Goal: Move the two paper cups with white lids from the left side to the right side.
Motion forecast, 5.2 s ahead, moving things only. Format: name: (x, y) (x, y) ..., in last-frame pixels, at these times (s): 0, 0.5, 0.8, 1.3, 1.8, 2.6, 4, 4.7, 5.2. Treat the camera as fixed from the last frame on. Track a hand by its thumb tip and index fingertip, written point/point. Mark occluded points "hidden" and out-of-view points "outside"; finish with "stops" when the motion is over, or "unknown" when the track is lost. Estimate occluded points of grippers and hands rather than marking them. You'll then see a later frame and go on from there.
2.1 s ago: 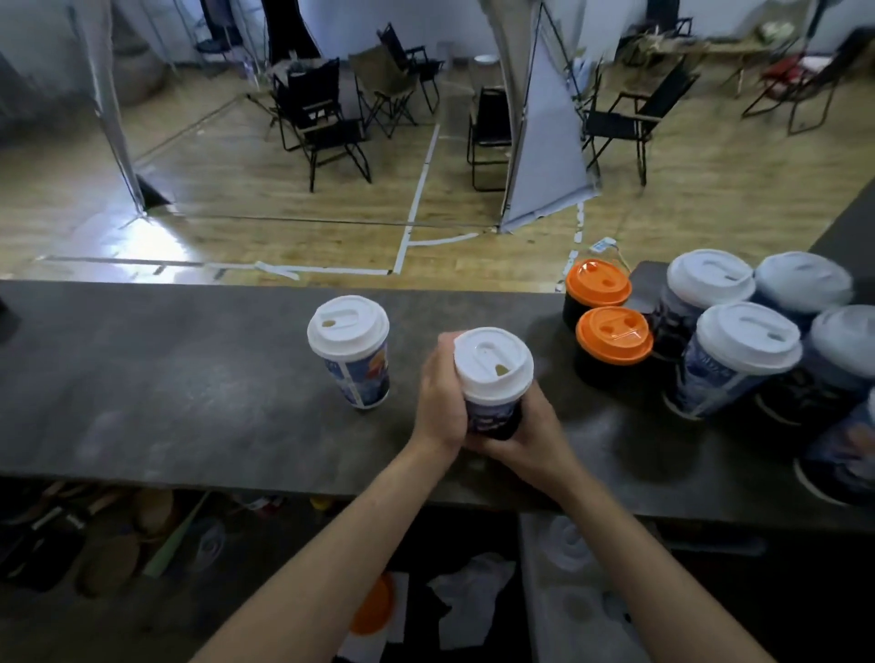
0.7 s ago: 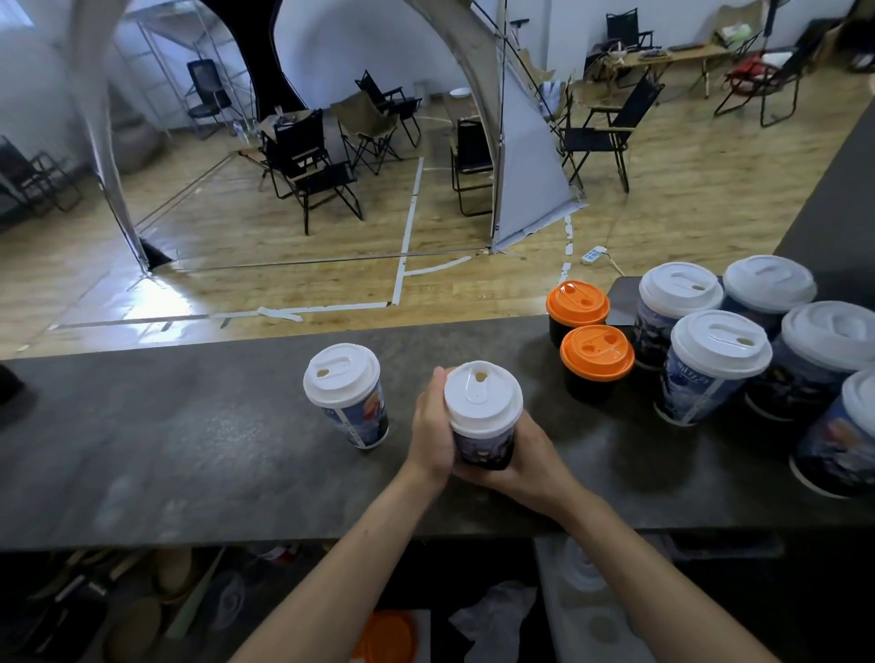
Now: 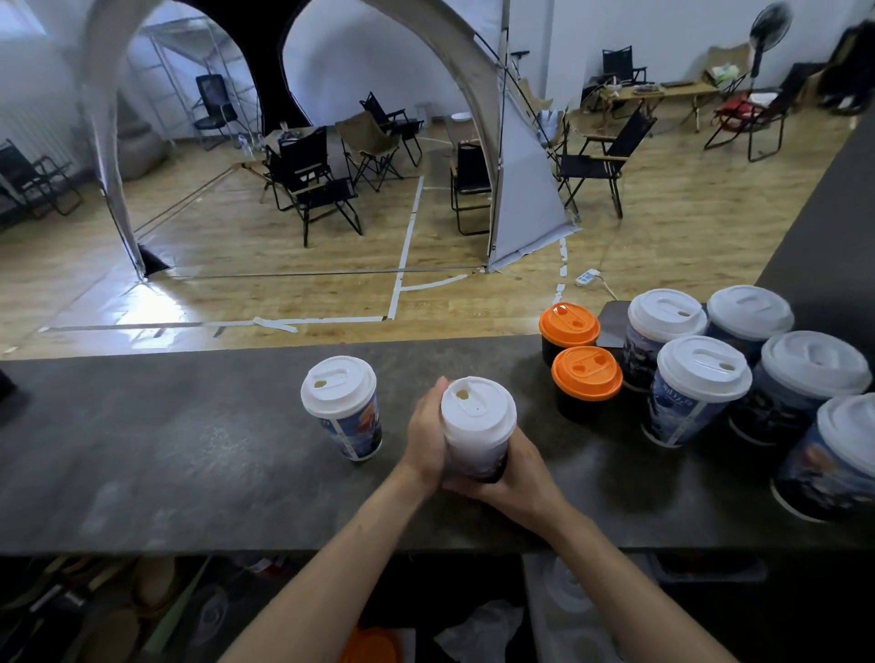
blue printed paper cup with white lid: (477, 429) (478, 426) (475, 426) (482, 426) (478, 426) (479, 429) (502, 316) (521, 248) (523, 203)
left hand: (450, 376)/(478, 395) (441, 384)/(475, 399) (438, 384)/(472, 396) (450, 380)/(480, 395) (445, 371)/(483, 393) (442, 381)/(478, 396) (503, 248)/(498, 259) (479, 165)/(518, 206) (482, 125)/(502, 162)
right hand: (447, 479)/(476, 407) (446, 474)/(478, 407) (446, 472)/(477, 410) (453, 469)/(480, 406) (457, 469)/(476, 409) (449, 472)/(476, 408) (497, 332)/(467, 352) (573, 214)/(493, 303) (585, 177)/(473, 243)

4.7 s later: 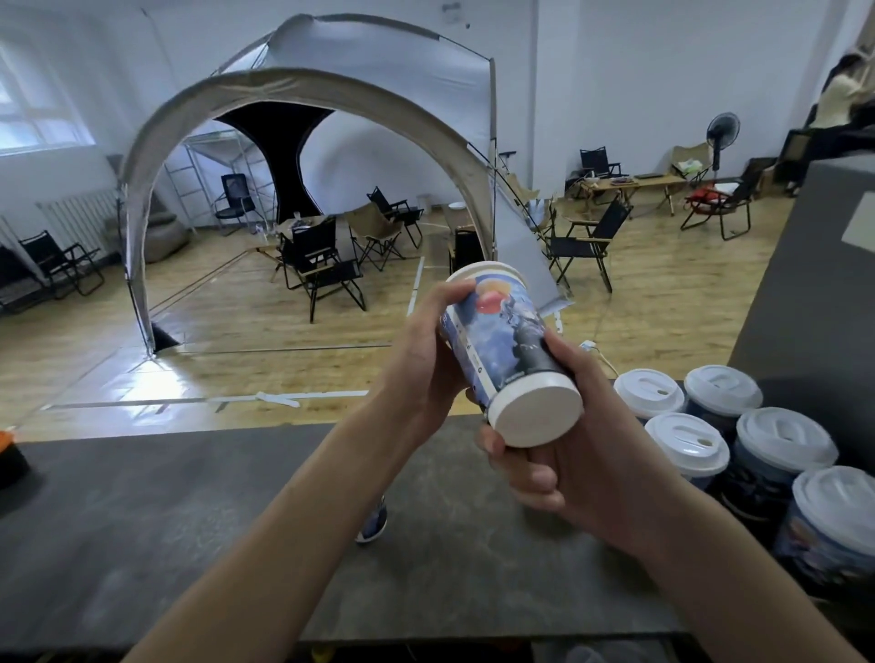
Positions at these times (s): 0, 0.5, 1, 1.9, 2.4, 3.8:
blue printed paper cup with white lid: (507, 351) (507, 316) (490, 321) (479, 340) (458, 338) (471, 350)
left hand: (472, 287)/(505, 311) (472, 260)/(490, 278) (463, 254)/(511, 288) (463, 295)/(471, 310) (446, 288)/(459, 303) (459, 291)/(477, 305)
right hand: (543, 331)/(485, 400) (550, 303)/(468, 351) (535, 305)/(449, 352) (499, 327)/(452, 369) (472, 337)/(434, 375) (494, 343)/(440, 412)

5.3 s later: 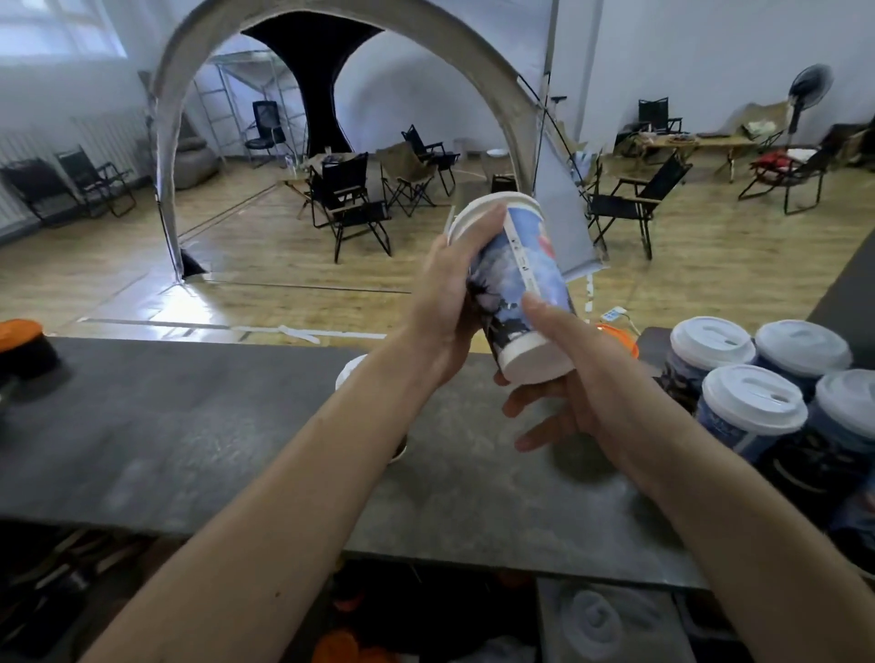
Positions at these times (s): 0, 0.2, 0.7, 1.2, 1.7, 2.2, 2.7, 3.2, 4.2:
blue printed paper cup with white lid: (511, 284) (516, 293) (519, 303) (549, 296) (570, 302) (549, 348) (525, 355) (529, 431) (729, 512)
left hand: (508, 217)/(523, 250) (504, 223)/(535, 250) (524, 226)/(553, 257) (513, 214)/(541, 254) (542, 219)/(547, 236) (524, 332)/(554, 333) (474, 362)/(546, 348) (535, 340)/(548, 368) (659, 462)/(675, 452)
right hand: (529, 290)/(490, 329) (548, 277)/(493, 345) (567, 272)/(499, 345) (605, 262)/(512, 316) (631, 281)/(512, 318) (543, 319)/(611, 287) (523, 318)/(566, 282) (576, 472)/(603, 407) (720, 554)/(797, 508)

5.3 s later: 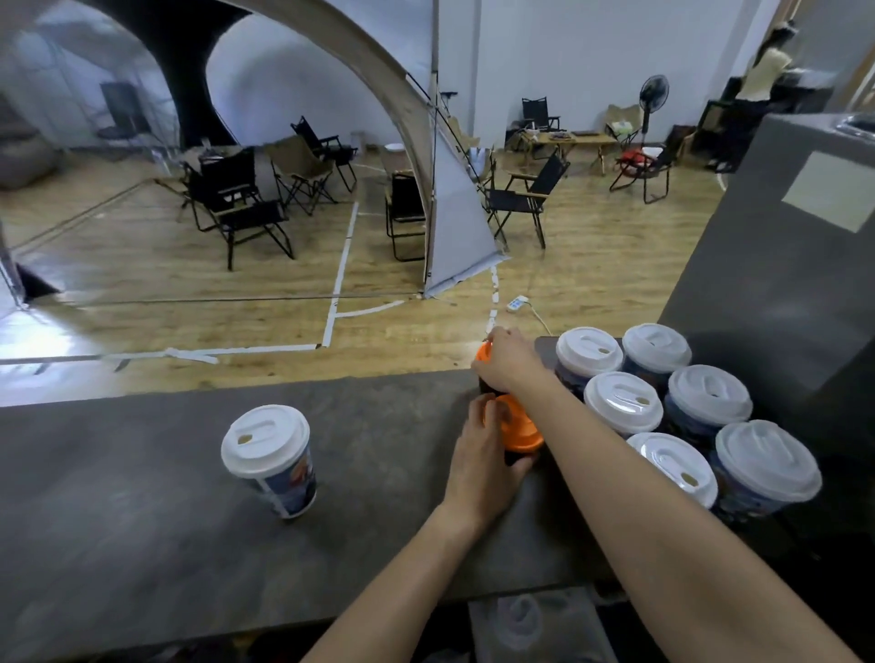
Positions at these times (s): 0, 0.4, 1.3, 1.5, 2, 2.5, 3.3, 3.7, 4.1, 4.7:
blue printed paper cup with white lid: (272, 461) (272, 461) (272, 461) (275, 456) (304, 481) (310, 477) stops
small black cup with orange lid: (517, 428) (432, 437) (423, 443) stops
small black cup with orange lid: (489, 362) (443, 369) (412, 379) stops
left hand: (538, 457)/(507, 408) (450, 462)/(421, 428) (298, 427)/(267, 395) (285, 422)/(256, 402) (247, 457)/(271, 447) (246, 452)/(290, 445) (256, 447)/(297, 453) (262, 436)/(307, 449) stops
right hand: (476, 360)/(493, 339) (428, 381)/(452, 340) (399, 383)/(423, 346) (386, 356)/(403, 331) (281, 555)/(299, 478) (287, 540)/(316, 469) (278, 542)/(313, 470) (284, 536)/(313, 466) (278, 539)/(313, 472) (278, 539)/(313, 464)

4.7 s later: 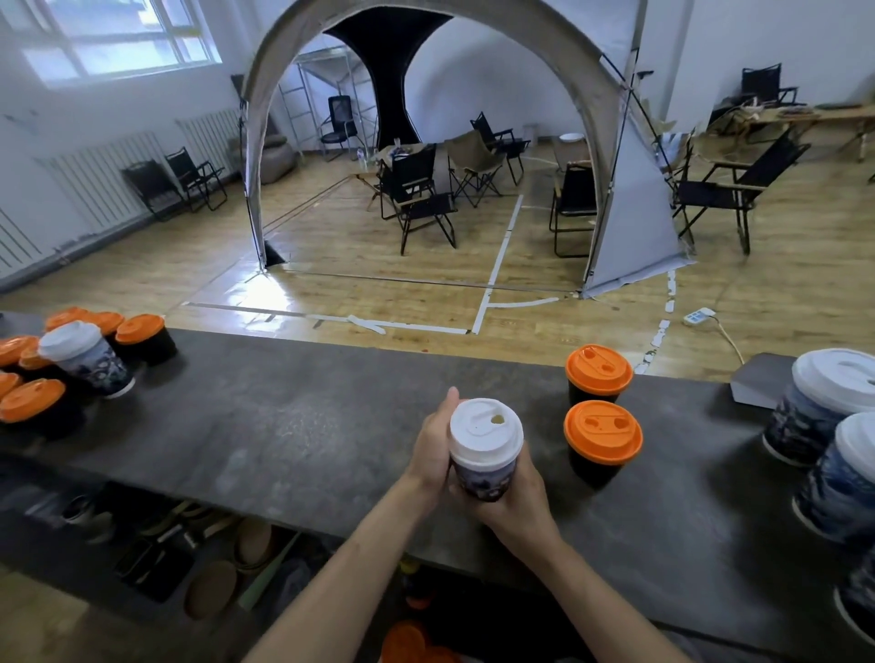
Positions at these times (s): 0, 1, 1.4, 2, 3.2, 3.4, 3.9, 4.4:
left hand: (452, 397)/(489, 422) (456, 400)/(483, 419) (456, 396)/(492, 416) (461, 398)/(490, 417) (456, 400)/(484, 418) (461, 399)/(487, 418) (467, 408)/(490, 421) (472, 389)/(504, 409)
right hand: (453, 491)/(488, 434) (451, 494)/(487, 437) (452, 494)/(489, 443) (450, 493)/(491, 433) (455, 491)/(495, 444) (461, 488)/(496, 435) (459, 489)/(503, 440) (469, 486)/(503, 449)

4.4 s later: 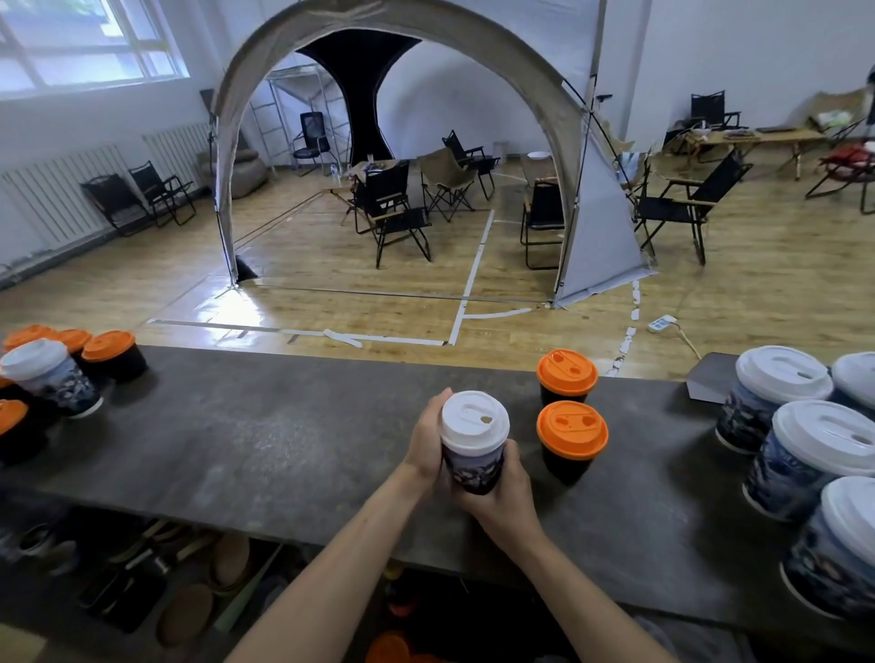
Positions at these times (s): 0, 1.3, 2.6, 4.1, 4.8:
blue printed paper cup with white lid: (474, 442) (521, 234) (638, 276) (700, 256) (700, 259)
left hand: (449, 393)/(480, 412) (533, 156)/(534, 179) (640, 194)/(644, 234) (689, 207)/(649, 191) (664, 176)/(686, 209)
right hand: (450, 487)/(480, 450) (541, 251)/(505, 282) (716, 264)/(579, 316) (821, 282)/(643, 308) (813, 254)/(647, 298)

